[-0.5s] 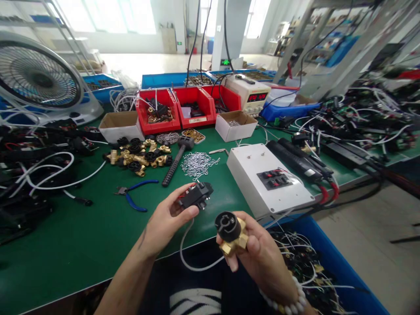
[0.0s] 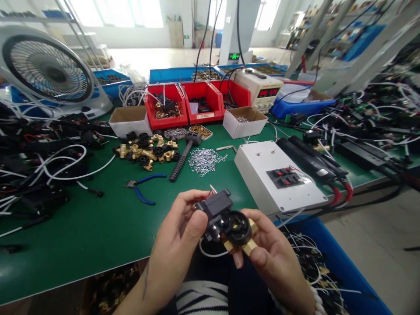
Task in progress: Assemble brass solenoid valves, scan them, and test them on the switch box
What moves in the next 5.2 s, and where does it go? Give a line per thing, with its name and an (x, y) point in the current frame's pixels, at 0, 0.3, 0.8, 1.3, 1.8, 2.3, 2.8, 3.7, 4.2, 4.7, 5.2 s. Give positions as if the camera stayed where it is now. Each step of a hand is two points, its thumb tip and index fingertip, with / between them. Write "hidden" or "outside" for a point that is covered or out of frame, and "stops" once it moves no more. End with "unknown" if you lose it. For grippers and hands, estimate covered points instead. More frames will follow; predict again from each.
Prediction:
brass valve body with black collar: (239, 235) (230, 231) (226, 247) (227, 227) (243, 248) (207, 209) (207, 209) (216, 236) (199, 221) (194, 216) (206, 215)
black actuator with circuit board and white cable: (215, 210) (198, 200) (208, 211) (216, 196) (227, 207) (198, 196) (198, 196) (203, 209) (187, 205) (185, 202) (198, 197)
dark gray mallet: (193, 138) (193, 138) (193, 138) (193, 138) (193, 138) (193, 138) (193, 138) (193, 138) (193, 138) (191, 137) (307, 116)
small silver retaining clip: hidden hidden hidden hidden hidden hidden hidden (203, 214) (194, 205) (188, 200) (201, 200)
left hand: (202, 208)/(207, 194) (186, 196)/(190, 177) (205, 215)/(196, 176) (235, 241)/(198, 178) (235, 251)/(215, 202) (206, 213)/(194, 192) (206, 214)/(193, 191) (212, 239)/(196, 193) (198, 225)/(184, 193) (192, 220)/(180, 192) (206, 221)/(194, 188)
right hand: (251, 249)/(238, 219) (235, 242)/(231, 220) (240, 243)/(218, 223) (238, 222)/(227, 206) (282, 209)/(241, 189) (210, 169)/(214, 168) (217, 166)/(216, 169) (215, 203)/(208, 213) (192, 193)/(187, 190) (180, 158)/(182, 155) (286, 186)/(271, 187)

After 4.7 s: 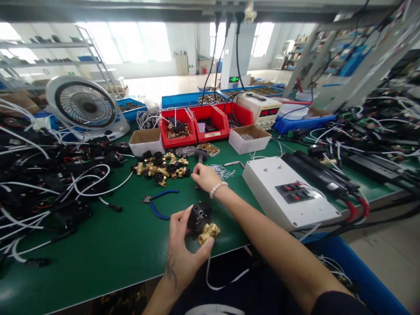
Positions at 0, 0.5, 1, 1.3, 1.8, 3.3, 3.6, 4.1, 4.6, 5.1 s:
brass valve body with black collar: (208, 232) (219, 231) (222, 231) (221, 233) (221, 233) (222, 232) (223, 233) (222, 236) (222, 235) (223, 231)
black actuator with circuit board and white cable: (199, 217) (211, 212) (215, 212) (214, 214) (215, 213) (215, 212) (216, 213) (214, 220) (215, 220) (212, 216)
dark gray mallet: (201, 155) (301, 141) (312, 142) (244, 188) (328, 131) hidden (238, 188) (197, 201) (200, 196) (202, 191)
small silver retaining clip: (201, 215) (214, 215) (217, 217) (216, 219) (217, 217) (218, 217) (218, 218) hidden hidden hidden
left hand: (206, 236)/(193, 208) (220, 236)/(207, 203) (223, 238)/(211, 203) (223, 239)/(212, 204) (223, 239)/(211, 204) (223, 239)/(212, 203) (224, 239)/(213, 204) (226, 238)/(215, 211) (225, 238)/(214, 222) (223, 236)/(211, 218)
right hand: (191, 174)/(193, 172) (295, 202)/(281, 203) (310, 208)/(302, 228) (280, 223)/(295, 244) (317, 205)/(310, 236) unknown

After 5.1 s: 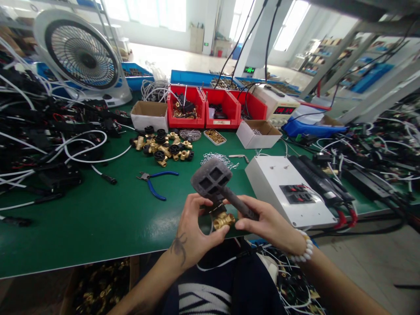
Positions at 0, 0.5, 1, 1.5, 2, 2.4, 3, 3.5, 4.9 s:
brass valve body with black collar: (223, 220) (226, 221) (226, 220) (222, 223) (226, 220) (226, 219) (227, 222) (227, 220) (253, 248)
black actuator with circuit board and white cable: (214, 204) (220, 201) (220, 200) (212, 201) (220, 200) (221, 199) (218, 204) (220, 200) (243, 209)
dark gray mallet: (211, 177) (268, 192) (357, 186) (229, 203) (309, 183) (315, 195) (250, 199) (273, 196) (202, 139)
small silver retaining clip: hidden (222, 208) (223, 208) (222, 208) (222, 208) (222, 208) (222, 208) (222, 208) (245, 231)
left hand: (222, 225)/(213, 206) (225, 226)/(215, 191) (225, 226)/(216, 191) (226, 224)/(216, 190) (227, 226)/(217, 191) (226, 226)/(217, 191) (226, 226)/(218, 192) (227, 226)/(219, 190) (256, 256)/(242, 221)
right hand: (234, 221)/(227, 205) (297, 233)/(295, 241) (312, 226)/(305, 240) (271, 235)/(286, 245) (299, 224)/(299, 240) (287, 228)/(290, 241) (279, 229)/(289, 242) (281, 229)/(288, 241) (259, 230)/(242, 187)

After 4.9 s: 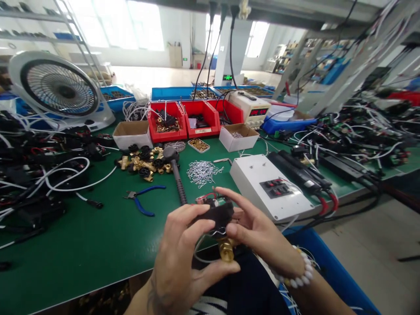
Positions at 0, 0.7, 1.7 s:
brass valve body with black collar: (226, 248) (244, 252) (180, 233)
black actuator with circuit board and white cable: (216, 213) (232, 215) (177, 211)
dark gray mallet: (171, 154) (171, 154) (187, 159)
left hand: (232, 255)/(213, 224) (225, 233)/(232, 229) (185, 232)/(171, 199)
right hand: (229, 229)/(216, 191) (245, 227)/(237, 204) (189, 180)/(189, 170)

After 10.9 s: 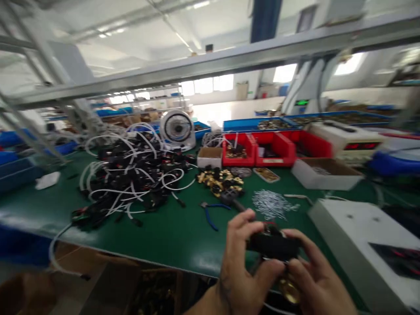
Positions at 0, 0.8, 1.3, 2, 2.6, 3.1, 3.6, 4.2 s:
brass valve body with black collar: (287, 284) (337, 305) outside outside outside (350, 310) (359, 289) (339, 307)
black actuator with circuit board and white cable: (274, 243) (313, 252) (321, 269) (322, 262) (319, 267) (311, 251) (315, 245) (312, 245)
small silver retaining clip: hidden (321, 276) (323, 296) (330, 292) (322, 295) (323, 278) (341, 263) (317, 272)
left hand: (284, 263)/(265, 227) (304, 242)/(307, 243) (306, 252)/(307, 254) (301, 247)/(304, 244) (294, 249)/(304, 250) (287, 238)/(302, 237) (313, 247)/(296, 228) (274, 236)/(279, 225)

